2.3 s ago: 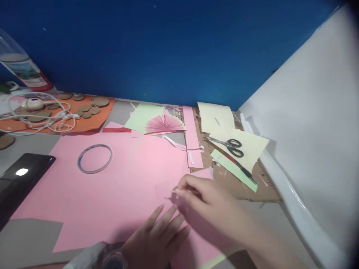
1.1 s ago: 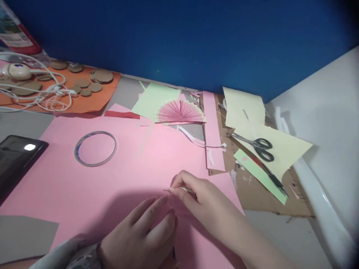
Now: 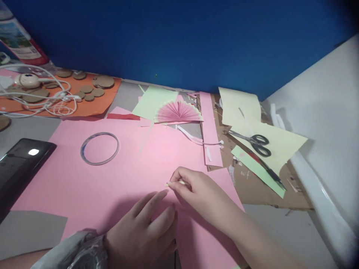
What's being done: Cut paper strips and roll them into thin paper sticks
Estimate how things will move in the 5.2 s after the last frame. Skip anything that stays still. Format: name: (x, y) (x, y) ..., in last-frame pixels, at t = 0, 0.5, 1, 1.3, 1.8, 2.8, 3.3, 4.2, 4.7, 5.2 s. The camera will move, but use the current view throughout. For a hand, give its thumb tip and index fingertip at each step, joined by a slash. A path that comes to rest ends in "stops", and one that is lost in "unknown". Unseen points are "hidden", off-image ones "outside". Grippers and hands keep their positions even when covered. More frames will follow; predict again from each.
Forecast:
left hand: (177, 233)/(178, 213) (177, 232)/(177, 214) (175, 229)/(178, 215) (176, 230)/(177, 218) (174, 231)/(176, 217) (165, 224)/(167, 196) (166, 220)/(168, 192) (165, 216)/(168, 192) (164, 215)/(168, 192) (164, 210)/(168, 190)

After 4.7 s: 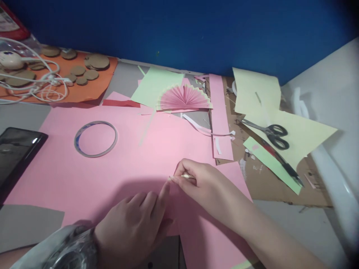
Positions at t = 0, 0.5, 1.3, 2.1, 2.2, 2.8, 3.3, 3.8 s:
thin pale yellow paper strip: (187, 176) (187, 177) (185, 178) (197, 177) (196, 176) (195, 173) stops
left hand: (168, 212)/(171, 188) (167, 207)/(172, 185) (167, 204)/(170, 184) (174, 203)/(170, 182) (174, 203)/(170, 183) (172, 200)/(171, 187) stops
right hand: (181, 175)/(182, 184) (180, 176)/(184, 184) (186, 176)/(183, 180) (206, 175)/(209, 180) (207, 174)/(210, 179) (209, 169)/(214, 176) stops

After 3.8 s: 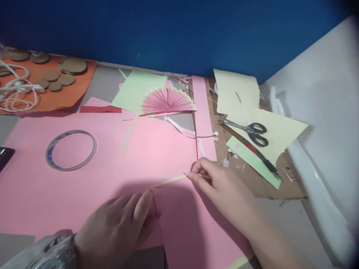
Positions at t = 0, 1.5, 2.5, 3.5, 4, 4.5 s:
thin pale yellow paper strip: (179, 178) (179, 178) (168, 172) (171, 172) (173, 172) (176, 168)
pink paper sheet with yellow edging: (194, 219) (194, 219) (178, 217) (182, 211) stops
left hand: (155, 209)/(153, 196) (150, 210)/(149, 206) (157, 224)/(153, 174) (157, 229)/(157, 178) stops
right hand: (193, 171)/(198, 178) (192, 171)/(198, 179) (160, 171)/(169, 177) (165, 173)/(170, 179) (176, 168)/(172, 167) (187, 156)/(182, 161)

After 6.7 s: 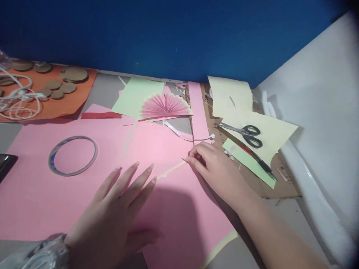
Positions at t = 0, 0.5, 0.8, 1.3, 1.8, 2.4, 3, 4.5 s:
thin pale yellow paper strip: (177, 166) (177, 166) (177, 166) (177, 167) (173, 169) (174, 170) (174, 169) (159, 171)
pink paper sheet with yellow edging: (181, 213) (181, 213) (181, 213) (181, 213) (169, 217) (172, 218) (172, 218) (169, 236)
right hand: (190, 155)/(193, 162) (190, 155)/(193, 162) (189, 156)/(193, 162) (193, 157)/(187, 154) (174, 196)/(165, 178) (179, 188)/(176, 169) (190, 177)/(189, 159) (193, 177)/(198, 174)

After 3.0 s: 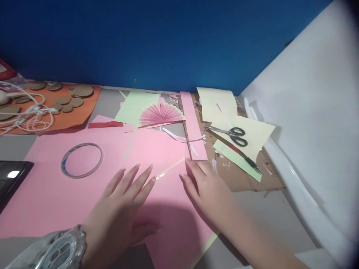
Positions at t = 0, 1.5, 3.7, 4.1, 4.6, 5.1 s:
thin pale yellow paper strip: (171, 167) (158, 169) stops
thin light green paper strip: (131, 144) (131, 144) (133, 135) (168, 195) (169, 218) (170, 218)
pink paper sheet with yellow edging: (171, 211) (168, 222) (168, 215) stops
left hand: (155, 221)/(155, 179) (132, 161)/(120, 164) (125, 151)/(123, 154) (157, 198)/(150, 209) (146, 227)/(142, 236) (156, 217)/(154, 231)
right hand: (185, 174)/(184, 159) (187, 173)/(192, 171) (180, 195)/(173, 184) (181, 218)/(174, 175) (183, 208)/(187, 215) (179, 210)/(181, 215)

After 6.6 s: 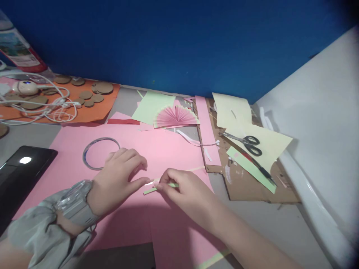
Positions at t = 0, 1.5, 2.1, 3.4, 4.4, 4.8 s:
left hand: (150, 175)/(145, 169) (155, 193)/(144, 182) (150, 190)/(147, 180) (136, 181)/(143, 171) (151, 178)/(148, 173) (147, 176)/(148, 179)

